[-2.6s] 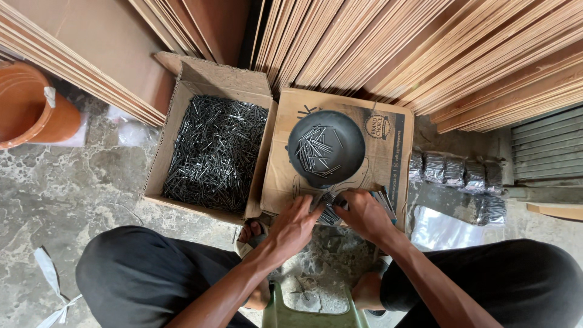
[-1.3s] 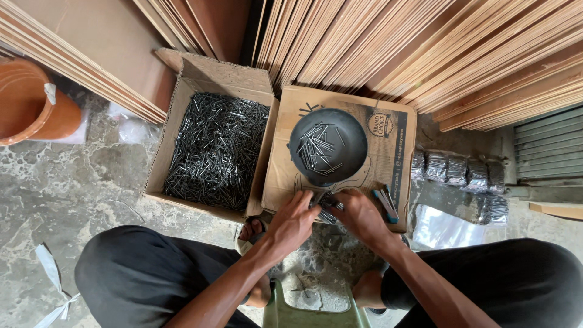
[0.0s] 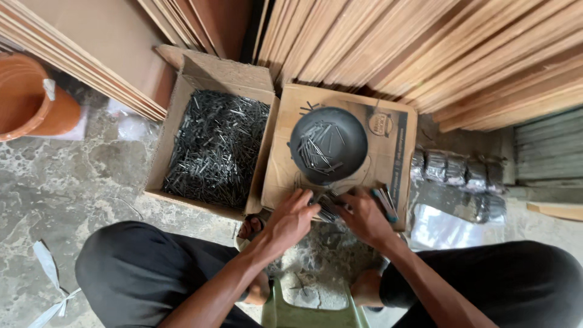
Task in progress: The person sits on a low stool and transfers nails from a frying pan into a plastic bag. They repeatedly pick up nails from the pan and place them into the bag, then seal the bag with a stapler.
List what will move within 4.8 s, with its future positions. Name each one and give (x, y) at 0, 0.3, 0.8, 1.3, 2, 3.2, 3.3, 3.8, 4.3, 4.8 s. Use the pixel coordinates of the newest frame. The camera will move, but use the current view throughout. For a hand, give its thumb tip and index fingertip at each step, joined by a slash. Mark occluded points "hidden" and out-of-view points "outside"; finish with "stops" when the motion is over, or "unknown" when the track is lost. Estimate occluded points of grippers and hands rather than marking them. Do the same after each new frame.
small bunch of nails: hidden hidden hidden hidden hidden hidden hidden (334, 153) (332, 164) (346, 152)
left hand: (305, 219)/(311, 217) (306, 217)/(311, 215) (304, 216)/(315, 214) (306, 216)/(312, 219) (307, 214)/(314, 212) (302, 221)/(320, 211) (301, 223)/(320, 212) (301, 224)/(318, 214) (300, 220)/(324, 213) (299, 226)/(318, 214)
right hand: (337, 205)/(334, 199) (333, 215)/(331, 209) (343, 204)/(343, 202) (334, 210)/(334, 205) (332, 218)/(332, 212) (323, 172)/(332, 164) (323, 173)/(332, 166) (326, 164)/(336, 158) (329, 169)/(338, 163) (338, 170)/(352, 167)

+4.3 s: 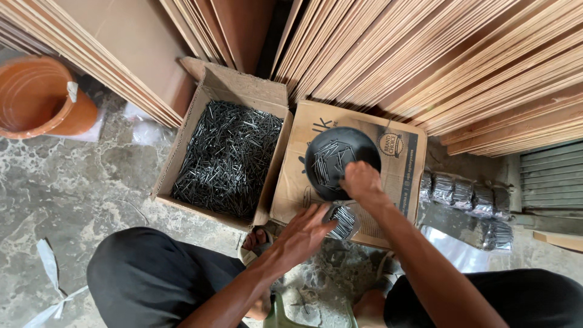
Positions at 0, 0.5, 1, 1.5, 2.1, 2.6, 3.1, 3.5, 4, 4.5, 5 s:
small bunch of nails: (344, 179) (360, 169) (362, 205) (355, 213) hidden hidden hidden hidden hidden hidden hidden
left hand: (312, 233)/(336, 228) (311, 239)/(331, 229) (312, 234)/(325, 234) (315, 230)/(324, 228) (316, 229)/(327, 230) (315, 235)/(326, 227) (319, 230)/(327, 228) (318, 231)/(327, 227) (314, 230)/(326, 228) (314, 232)/(326, 227) (313, 229)/(327, 224)
right hand: (341, 184)/(350, 178) (351, 186)/(365, 184) (356, 218)/(361, 220) (353, 221)/(353, 219) (345, 214)/(353, 212) (340, 188)/(346, 175) (346, 207)/(352, 200) (342, 231)/(353, 217) (344, 221)/(351, 214) stops

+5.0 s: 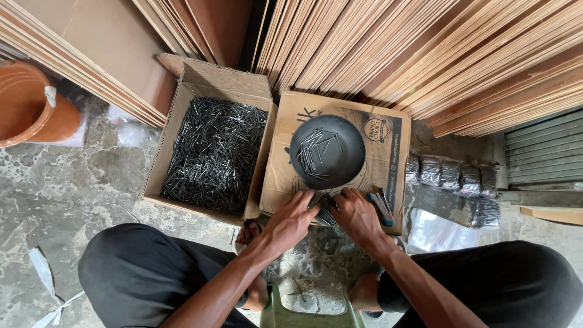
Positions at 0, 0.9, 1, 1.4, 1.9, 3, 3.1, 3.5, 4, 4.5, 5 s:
right hand: (329, 206)/(337, 205) (332, 192)/(336, 187) (329, 180)/(334, 172) (314, 163)/(325, 160) (323, 158)/(327, 155) (330, 209)/(332, 204) (331, 208)/(332, 204) (332, 208)/(332, 203) (327, 214)/(326, 205) (329, 201)/(332, 192) (320, 166)/(329, 160)

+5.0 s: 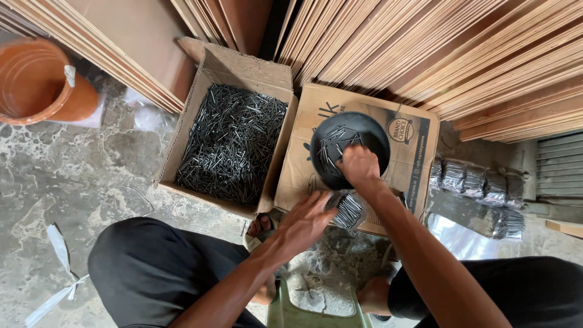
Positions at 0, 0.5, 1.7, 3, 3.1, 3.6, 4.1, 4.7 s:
right hand: (340, 164)/(349, 159) (348, 205)/(358, 203) (350, 217)/(357, 213) (347, 149)/(360, 146) (345, 149)/(358, 150) (337, 172)/(352, 172) (349, 214)/(360, 211) (349, 208)/(360, 208)

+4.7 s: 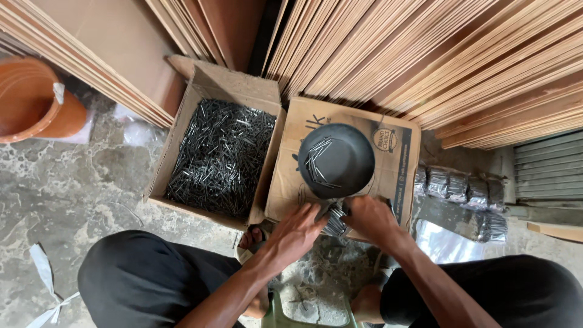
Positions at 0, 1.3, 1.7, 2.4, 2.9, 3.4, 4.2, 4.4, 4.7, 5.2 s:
right hand: (338, 217)/(349, 217) (335, 164)/(337, 160) (340, 158)/(341, 156) (347, 207)/(348, 204) (347, 217)/(351, 216) (338, 222)/(342, 220) (349, 160)/(352, 159) (336, 168)/(347, 166) (325, 177)/(337, 171) (324, 184)/(336, 177)

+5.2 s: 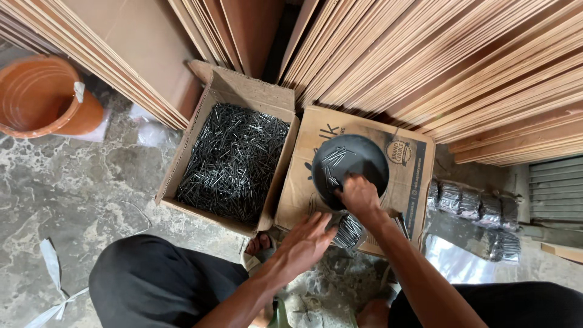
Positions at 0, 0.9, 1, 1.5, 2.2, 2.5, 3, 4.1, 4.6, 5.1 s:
left hand: (324, 239)/(334, 229) (316, 243)/(332, 238) (316, 243)/(333, 237) (320, 238)/(338, 230) (321, 239)/(339, 229) (320, 238)/(339, 228) (317, 240)/(338, 231) (322, 240)/(331, 241) (326, 236)/(333, 235) (334, 242)/(343, 212)
right hand: (334, 192)/(347, 185) (349, 244)/(356, 239) (348, 245)/(355, 239) (341, 199)/(343, 188) (331, 182)/(346, 183) (328, 183)/(341, 183) (333, 187)/(343, 186) (342, 238)/(351, 229) (347, 228)/(355, 225) (357, 239)/(359, 233)

